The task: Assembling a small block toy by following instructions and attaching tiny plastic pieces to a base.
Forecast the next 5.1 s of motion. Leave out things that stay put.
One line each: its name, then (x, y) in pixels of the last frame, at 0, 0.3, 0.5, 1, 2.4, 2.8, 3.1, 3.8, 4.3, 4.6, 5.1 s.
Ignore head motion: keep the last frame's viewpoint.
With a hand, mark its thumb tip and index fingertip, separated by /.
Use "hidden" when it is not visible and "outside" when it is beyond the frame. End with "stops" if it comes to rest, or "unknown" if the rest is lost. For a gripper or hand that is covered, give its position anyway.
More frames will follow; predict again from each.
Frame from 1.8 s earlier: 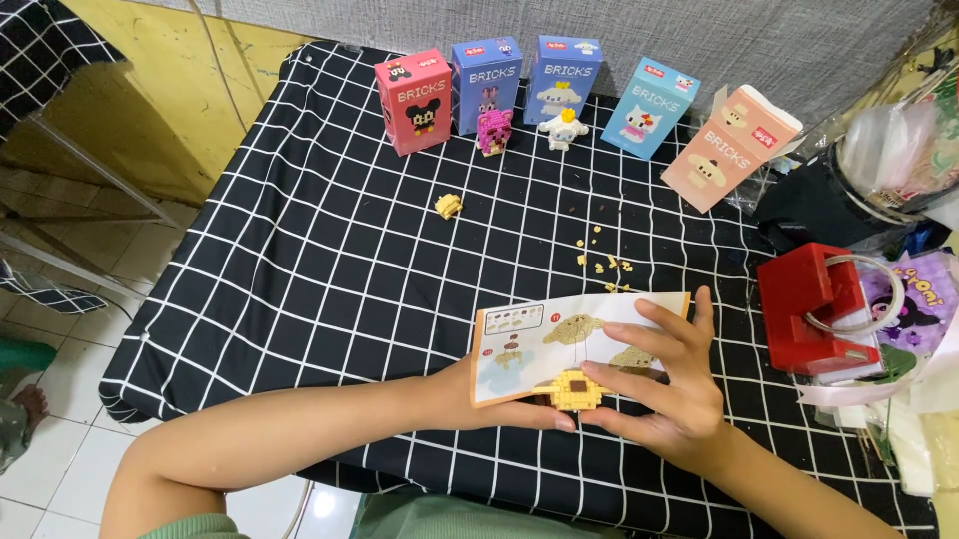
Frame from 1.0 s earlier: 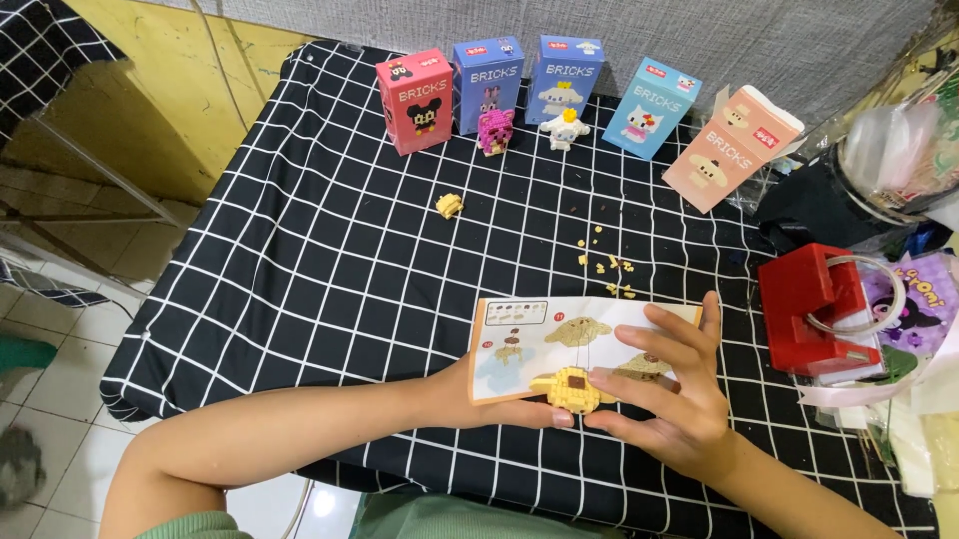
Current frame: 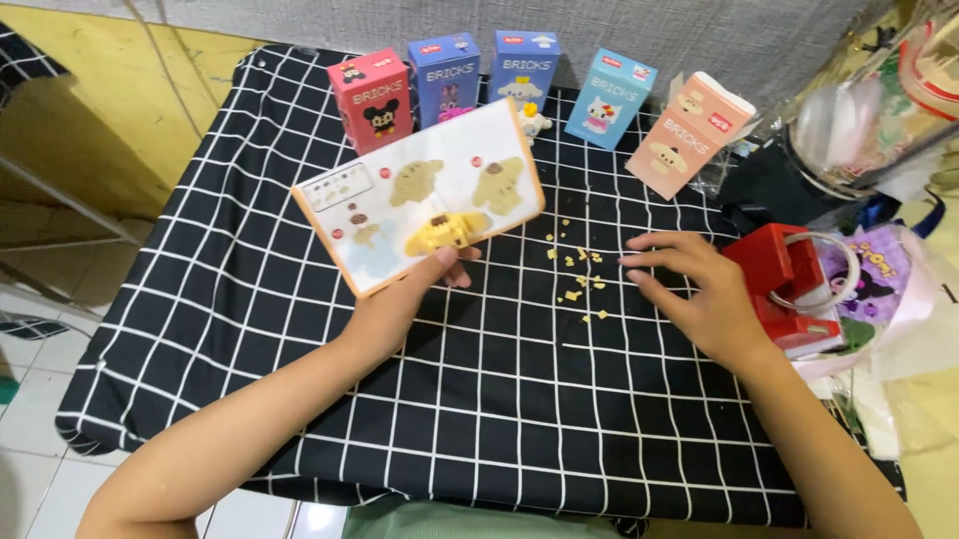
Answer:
orange-bordered instruction sheet: (421, 195) (410, 189) (405, 186) (509, 287) (534, 348) (537, 342) (531, 337) (526, 321) (535, 321) (530, 320) (532, 314)
yellow brick dog head with brown cap: (447, 232) (436, 222) (434, 219) (506, 323) (522, 387) (533, 383) (528, 379) (524, 368) (530, 367) (527, 361) (526, 354)
left hand: (464, 247)/(483, 277) (439, 229)/(457, 235) (436, 226)/(452, 233) (513, 354)/(493, 339) (516, 416)/(533, 392) (520, 409)/(533, 411) (521, 407)/(534, 406) (520, 400)/(542, 373) (525, 401)/(539, 375) (525, 393)/(540, 341) (523, 386)/(527, 314)
right hand: (633, 277)/(624, 263) (597, 291)/(590, 282) (586, 290)/(582, 287) (601, 296)/(600, 293) (573, 387)/(545, 393) (585, 385)/(554, 388) (576, 392)/(544, 374) (555, 378)/(550, 360) (557, 374)/(552, 350) (555, 373)/(549, 352) (559, 363)/(548, 327)

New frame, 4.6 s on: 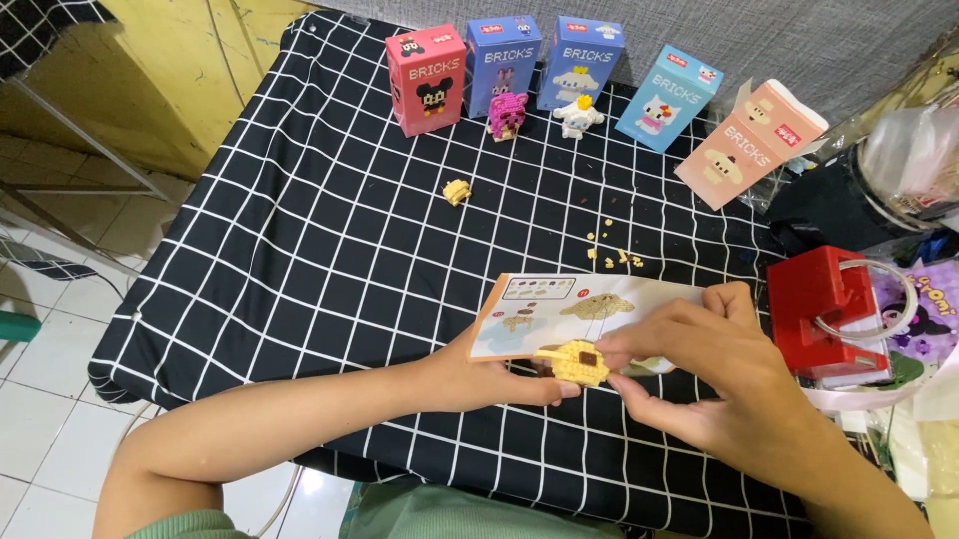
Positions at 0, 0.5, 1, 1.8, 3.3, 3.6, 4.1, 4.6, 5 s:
orange-bordered instruction sheet: (584, 320) (587, 314) (587, 313) (583, 293) (586, 298) (570, 305) (572, 312) (571, 271) (502, 206)
yellow brick dog head with brown cap: (578, 362) (578, 355) (575, 353) (569, 335) (564, 334) (566, 328) (559, 315) (553, 302) (511, 238)
left hand: (574, 394)/(593, 344) (573, 388)/(579, 314) (572, 384)/(574, 314) (569, 361)/(584, 335) (571, 363)/(584, 328) (560, 361)/(579, 284) (545, 344)/(566, 281) (560, 330)/(576, 272) (523, 243)/(529, 274)
right hand: (606, 378)/(606, 356) (611, 368)/(607, 330) (607, 361)/(601, 339) (598, 369)/(592, 324) (618, 367)/(624, 317) (608, 336)/(583, 306) (584, 325)/(579, 301) (579, 308)/(568, 282) (653, 276)/(643, 275)

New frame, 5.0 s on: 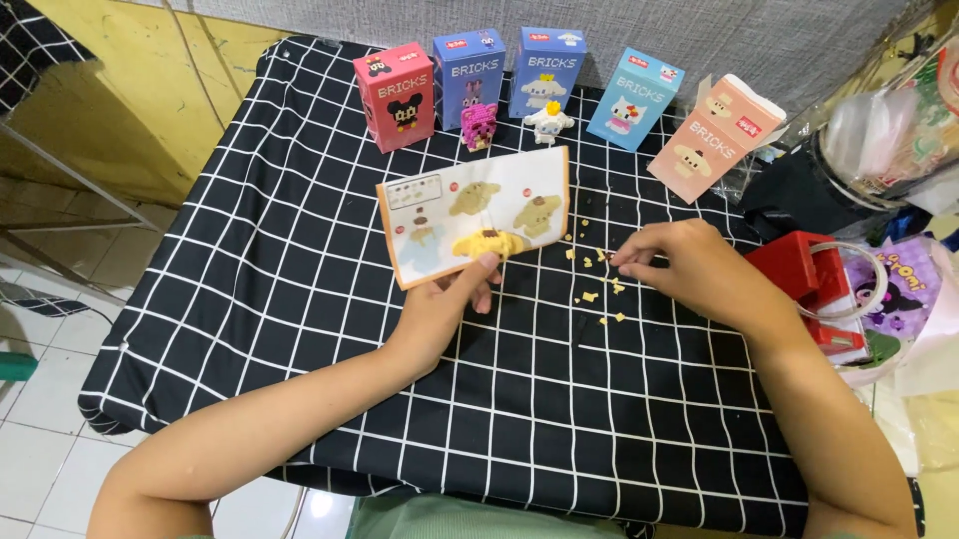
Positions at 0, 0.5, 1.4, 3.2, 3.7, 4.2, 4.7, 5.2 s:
orange-bordered instruction sheet: (477, 213) (447, 202) (518, 247) (536, 355) (536, 355) (536, 355) (520, 362) (509, 365)
yellow brick dog head with brown cap: (489, 244) (464, 227) (520, 277) (538, 375) (538, 375) (538, 375) (526, 387) (510, 392)
left hand: (496, 247)/(506, 278) (464, 225)/(478, 251) (520, 280)/(529, 313) unknown
right hand: (628, 271)/(618, 271) (570, 260)/(563, 260) (598, 267)/(603, 211) (631, 310)/(621, 304) (629, 307)/(618, 299) (624, 333)/(610, 313) (601, 342)/(583, 322) (608, 303)/(592, 292)

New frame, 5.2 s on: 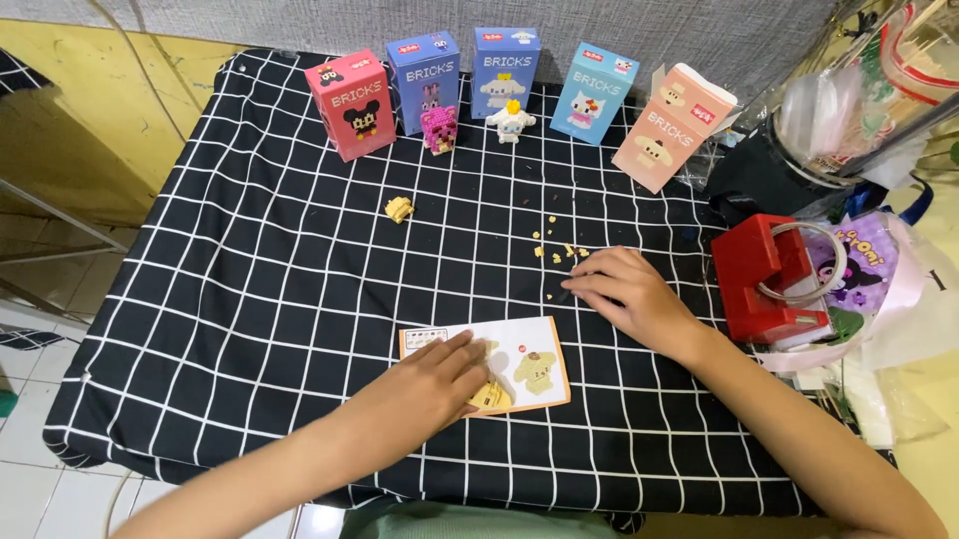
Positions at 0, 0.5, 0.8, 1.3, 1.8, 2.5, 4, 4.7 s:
yellow brick dog head with brown cap: (489, 394) (489, 357) (488, 366) (487, 373) (488, 362) stops
left hand: (474, 410)/(484, 377) (476, 363)/(489, 345) (471, 376)/(485, 356) (478, 390)/(486, 357) (486, 385)/(490, 350) stops
right hand: (580, 298)/(563, 288) (599, 258)/(588, 250) (591, 269)/(587, 267) (595, 276)/(592, 273) (575, 261)/(571, 260) (579, 277)/(578, 280) (597, 258)/(591, 254) (605, 307)/(603, 296)

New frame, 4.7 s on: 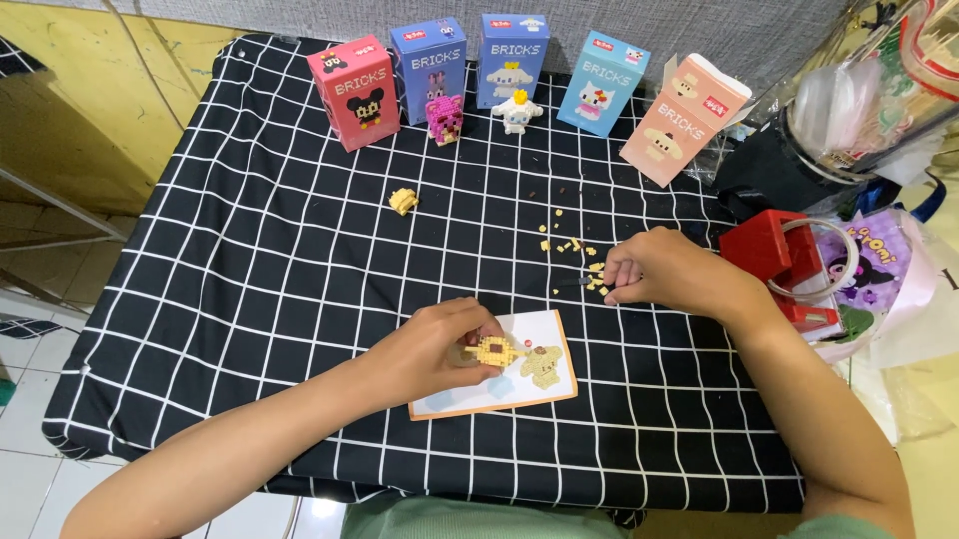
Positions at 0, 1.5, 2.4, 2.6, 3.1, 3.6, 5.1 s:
left hand: (490, 374)/(493, 341) (490, 373)/(507, 345) (496, 380)/(502, 337) (496, 380)/(500, 336) (493, 377)/(498, 341) (496, 377)/(498, 341) (437, 349)/(428, 326)
right hand: (612, 303)/(610, 292) (588, 255)/(578, 252) (610, 279)/(604, 276) (605, 268)/(597, 264) (601, 253)/(594, 250) (605, 257)/(596, 252) (607, 278)/(603, 281)

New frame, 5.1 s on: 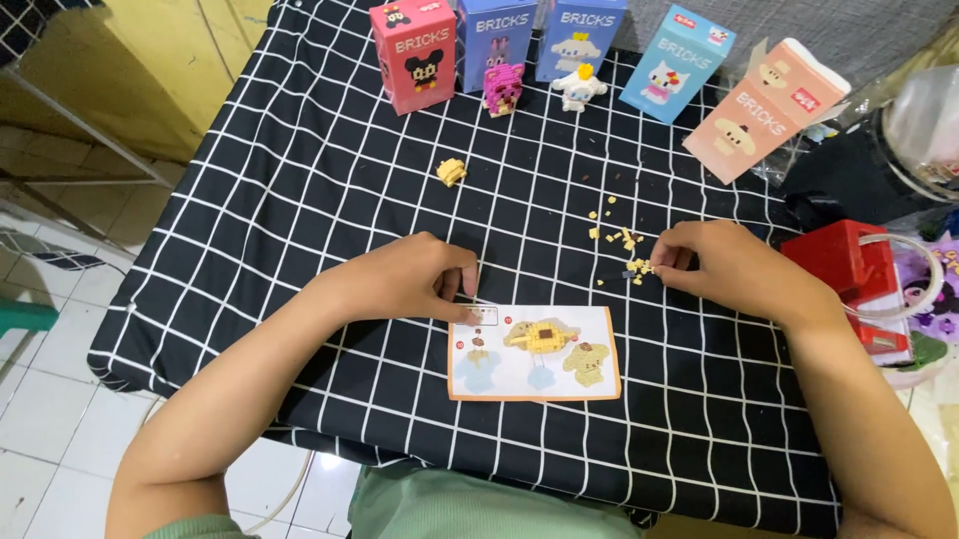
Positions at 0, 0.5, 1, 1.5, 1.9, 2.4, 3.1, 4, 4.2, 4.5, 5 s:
orange-bordered instruction sheet: (533, 353) (533, 350) (534, 350) (538, 350) (538, 351) (539, 351) (559, 341) stops
yellow brick dog head with brown cap: (544, 338) (544, 338) (544, 338) (544, 338) (544, 338) (555, 345) (558, 396) (552, 400) stops
left hand: (474, 326)/(467, 302) (480, 319)/(480, 303) (491, 314)/(490, 305) (494, 316)/(491, 307) (496, 315)/(492, 306) (491, 307)/(495, 297) (502, 303)/(500, 293) (506, 307)/(502, 300) stops
right hand: (657, 273)/(652, 275) (656, 268)/(646, 265) (641, 269)/(630, 251) (638, 275)/(628, 260) (580, 358)/(560, 308) (566, 366)/(556, 340) (576, 423)/(537, 374) (566, 425)/(530, 381) (567, 426)/(535, 384) stops

